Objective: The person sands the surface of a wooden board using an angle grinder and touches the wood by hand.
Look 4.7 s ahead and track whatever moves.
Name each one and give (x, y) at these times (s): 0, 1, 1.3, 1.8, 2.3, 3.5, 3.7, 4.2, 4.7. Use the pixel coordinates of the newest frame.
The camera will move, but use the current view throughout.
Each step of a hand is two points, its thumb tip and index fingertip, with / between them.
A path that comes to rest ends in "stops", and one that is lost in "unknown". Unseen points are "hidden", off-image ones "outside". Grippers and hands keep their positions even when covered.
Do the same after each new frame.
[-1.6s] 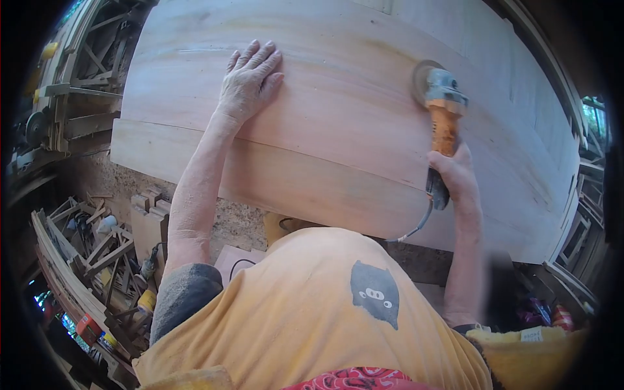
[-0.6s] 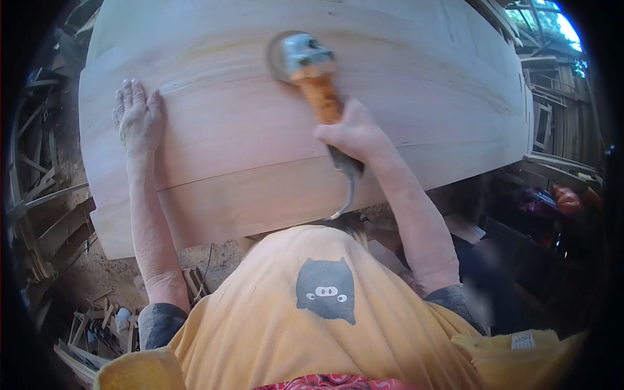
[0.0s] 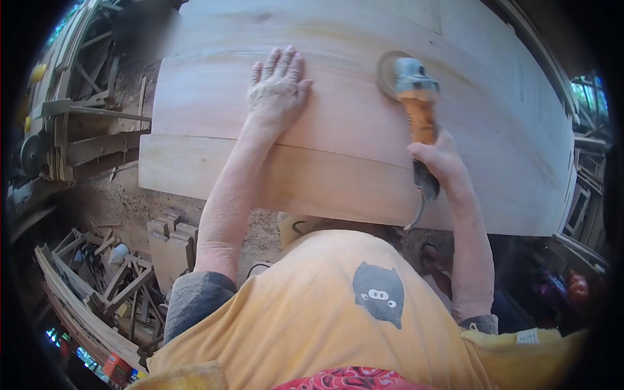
orange angle grinder: (418, 112) (318, 68) (357, 79) (440, 117) (383, 115) (395, 123) (335, 97) (259, 72) (470, 140)
left hand: (306, 80)/(297, 53) (215, 72)/(198, 54) (201, 72)/(185, 56) (200, 69)/(180, 56) (198, 61)/(179, 49) (167, 79)/(170, 88) (166, 80)/(170, 88) (167, 80)/(174, 92) (162, 78)/(169, 89)
right hand: (413, 146)/(418, 146) (322, 106)/(332, 104) (355, 111)/(365, 111) (429, 144)/(434, 145) (380, 147)/(387, 135) (380, 153)/(390, 152) (322, 130)/(336, 125) (253, 107)/(271, 107) (451, 155)/(452, 162)

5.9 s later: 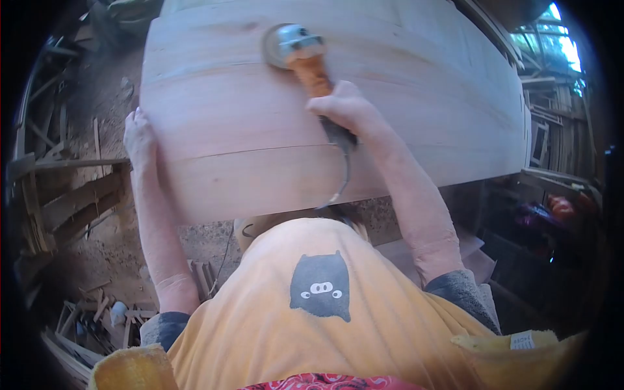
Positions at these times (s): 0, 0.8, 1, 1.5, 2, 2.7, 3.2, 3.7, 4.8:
orange angle grinder: (311, 74) (432, 109) (382, 90) (324, 66) (396, 91) (397, 86) (386, 83) (438, 66) (306, 10)
left hand: (139, 110)/(137, 110) (373, 117)/(367, 86) (279, 81)/(264, 56) (184, 97)/(160, 83) (190, 89)/(161, 77) (182, 89)/(159, 79) (182, 89)/(157, 80) (185, 88)/(155, 80) (178, 89)/(153, 85)
right hand: (313, 106)/(326, 113) (424, 125)/(425, 130) (376, 114)/(382, 119) (327, 96)/(337, 102) (393, 117)/(396, 122) (388, 112)/(392, 117) (383, 107)/(390, 112) (428, 77)/(430, 83) (304, 30)/(315, 37)

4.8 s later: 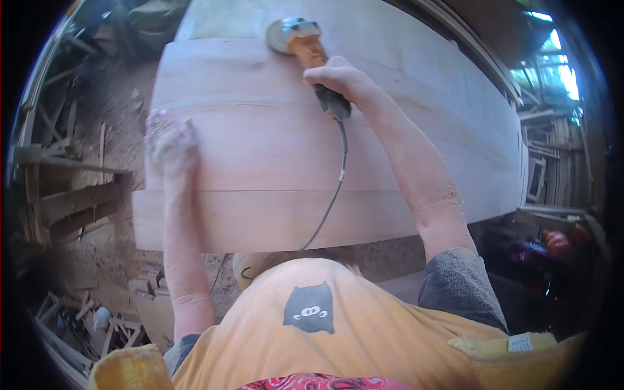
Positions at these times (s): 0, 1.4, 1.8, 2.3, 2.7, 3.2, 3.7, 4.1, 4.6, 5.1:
orange angle grinder: (311, 57) (216, 54) (273, 58) (462, 130) (372, 94) (173, 87) (410, 106) (451, 156) (217, 98) (268, 122)
left hand: (184, 121)/(161, 112) (188, 147)/(151, 144) (182, 143)/(150, 141) (176, 144)/(145, 141) (182, 145)/(148, 144) (181, 147)/(148, 145) (171, 190)/(143, 182) (165, 189)/(138, 182) (174, 194)/(146, 187) (172, 198)/(144, 187)
right hand: (308, 77)/(318, 84) (217, 76)/(230, 73) (276, 82)/(285, 82) (456, 139)/(454, 143) (369, 115)/(374, 122) (172, 112)/(191, 110) (402, 118)/(403, 124) (443, 170)/(442, 173) (218, 121)/(234, 125) (265, 150)/(281, 152)

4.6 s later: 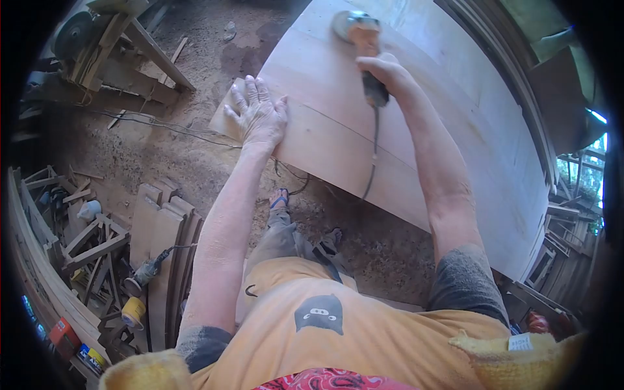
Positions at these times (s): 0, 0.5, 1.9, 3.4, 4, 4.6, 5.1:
orange angle grinder: (367, 47) (395, 83) (299, 46) (327, 71) (477, 196) (396, 134) (303, 92)
left hand: (283, 97)/(256, 79) (274, 101)/(252, 79) (257, 100)/(224, 93) (252, 100)/(226, 91) (243, 97)/(222, 94) (246, 102)/(226, 95) (248, 104)/(226, 99)
right hand: (359, 62)/(366, 73) (385, 100)/(391, 110) (292, 68)/(305, 72) (318, 92)/(330, 102) (468, 205)/(465, 210) (387, 158)/(391, 166) (295, 120)/(309, 122)

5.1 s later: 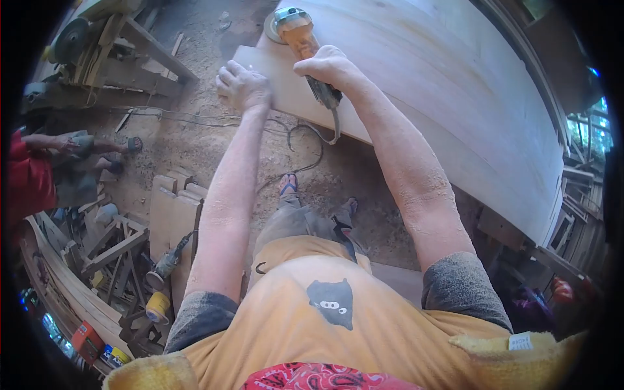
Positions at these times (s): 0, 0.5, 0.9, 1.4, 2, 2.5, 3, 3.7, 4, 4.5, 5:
orange angle grinder: (303, 46) (486, 163) (475, 174) (301, 39) (460, 147) (481, 180) (327, 58) (450, 128) (486, 185) (435, 141) (253, 75)
left hand: (252, 67)/(230, 66) (270, 69)/(242, 66) (262, 76)/(233, 78) (264, 78)/(237, 76) (249, 77)/(228, 75) (239, 86)/(218, 92) (254, 86)/(227, 97) (235, 105)/(230, 101) (235, 102)/(224, 98) (256, 90)/(243, 87) (214, 109)/(211, 108)
right hand: (299, 70)/(313, 74) (476, 176)/(477, 176) (466, 193)/(467, 189) (302, 63)/(315, 65) (457, 170)/(457, 169) (473, 196)/(473, 191) (336, 83)/(345, 83) (444, 149)/(447, 151) (476, 195)/(477, 195) (429, 161)/(430, 162) (254, 105)/(269, 99)

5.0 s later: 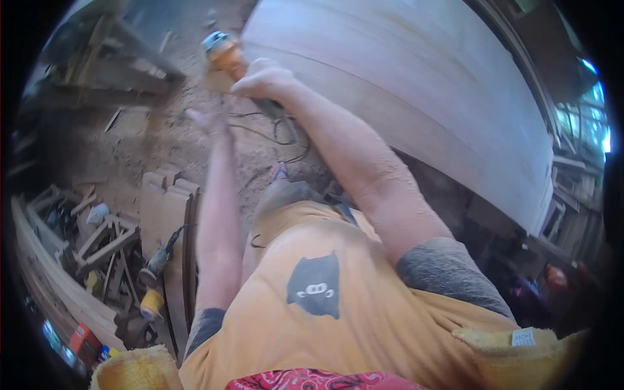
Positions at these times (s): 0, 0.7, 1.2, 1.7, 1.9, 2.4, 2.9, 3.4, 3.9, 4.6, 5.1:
orange angle grinder: (236, 66) (482, 189) (333, 96) (269, 86) (398, 137) (446, 187) (245, 90) (382, 141) (450, 189) (232, 66) (460, 159)
left hand: (200, 101)/(197, 100) (231, 75)/(207, 77) (199, 102)/(185, 102) (187, 82)/(195, 80) (201, 76)/(209, 74) (196, 74)/(206, 75) (155, 113)/(171, 108) (223, 65)/(206, 59) (257, 92)/(246, 70) (181, 110)/(169, 105) (363, 95)/(351, 68)
right hand: (237, 95)/(252, 89) (471, 195)/(470, 199) (328, 126)/(337, 127) (269, 116)/(287, 112) (391, 162)/(396, 162) (433, 200)/(434, 200) (243, 119)/(260, 117) (376, 171)/(384, 163) (438, 204)/(439, 202) (232, 95)/(247, 87) (451, 177)/(451, 178)

